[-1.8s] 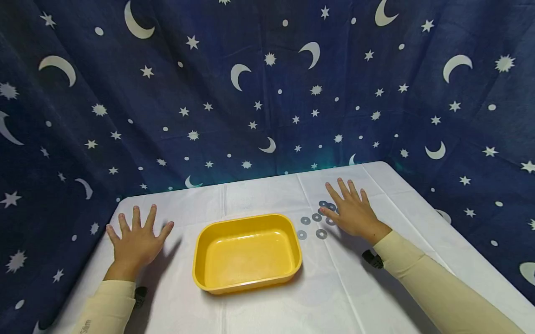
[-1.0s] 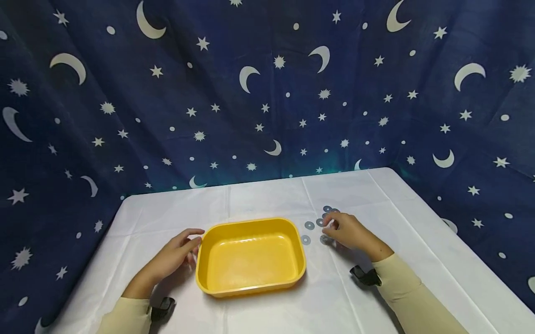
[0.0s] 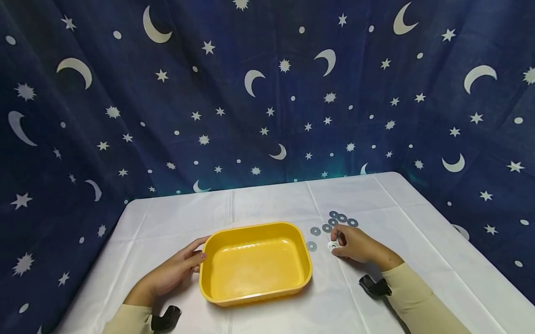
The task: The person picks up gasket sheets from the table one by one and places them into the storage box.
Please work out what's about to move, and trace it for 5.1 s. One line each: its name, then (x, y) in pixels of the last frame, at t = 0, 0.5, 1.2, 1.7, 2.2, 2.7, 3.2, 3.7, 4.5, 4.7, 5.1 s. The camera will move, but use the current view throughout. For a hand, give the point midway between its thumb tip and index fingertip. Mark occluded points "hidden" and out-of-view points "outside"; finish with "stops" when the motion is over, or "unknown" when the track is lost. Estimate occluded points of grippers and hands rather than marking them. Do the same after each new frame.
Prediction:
metal washer gasket: (334, 246) (334, 246) (317, 238) (290, 244) (270, 252) (262, 262) (266, 265) stops
right hand: (335, 249) (337, 246) (321, 238) (292, 245) (271, 254) (264, 262) (265, 265) (267, 265) (275, 241) (292, 230) (310, 225)

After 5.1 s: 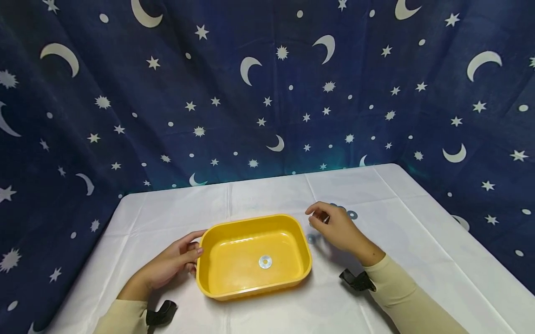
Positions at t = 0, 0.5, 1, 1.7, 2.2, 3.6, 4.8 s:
metal washer gasket: (312, 238) (312, 238) (312, 237) (316, 239) (313, 241) (303, 225) (257, 255)
right hand: (309, 218) (312, 235) (313, 240) (315, 244) (316, 241) (306, 226) (259, 257)

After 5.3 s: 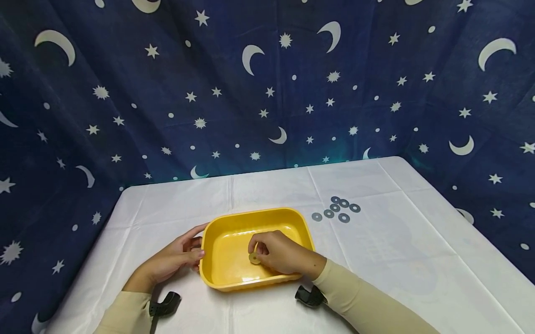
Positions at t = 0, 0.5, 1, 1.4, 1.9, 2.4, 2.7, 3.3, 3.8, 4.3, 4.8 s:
right hand: (256, 257) (255, 258) (255, 256) (256, 247) (284, 221) (310, 203) (315, 205) (317, 214) (319, 218) stops

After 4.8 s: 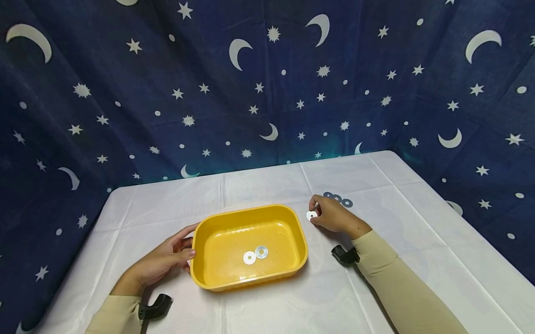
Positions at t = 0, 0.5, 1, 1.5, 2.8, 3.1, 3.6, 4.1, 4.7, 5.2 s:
metal washer gasket: (312, 215) (308, 216) (305, 212) (299, 205) (259, 242) (256, 253) (260, 261) (261, 265) stops
right hand: (313, 216) (310, 213) (306, 209) (302, 203) (260, 244) (257, 251) (262, 257) (262, 262) (261, 262) (259, 259)

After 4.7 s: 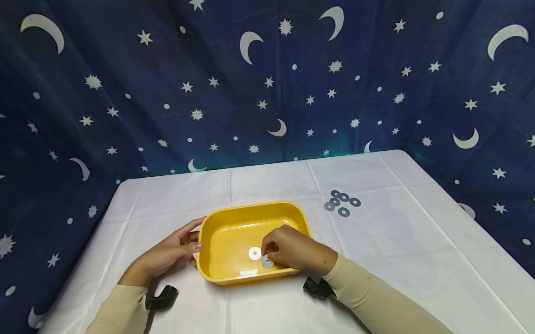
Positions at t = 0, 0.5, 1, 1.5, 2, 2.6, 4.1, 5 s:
right hand: (268, 259) (266, 255) (274, 230) (296, 209) (314, 198) (331, 200) (335, 205) (322, 201)

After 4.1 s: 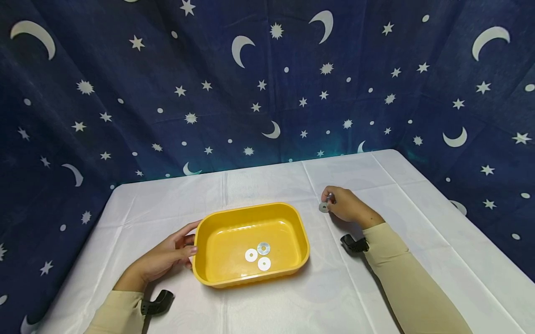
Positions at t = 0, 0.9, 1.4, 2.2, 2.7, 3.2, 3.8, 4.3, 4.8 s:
metal washer gasket: (324, 207) (314, 205) (300, 210) (280, 225) (254, 246) (244, 260) (243, 267) stops
right hand: (329, 205) (316, 201) (302, 206) (280, 223) (255, 243) (245, 256) (245, 263) (245, 256) (269, 235)

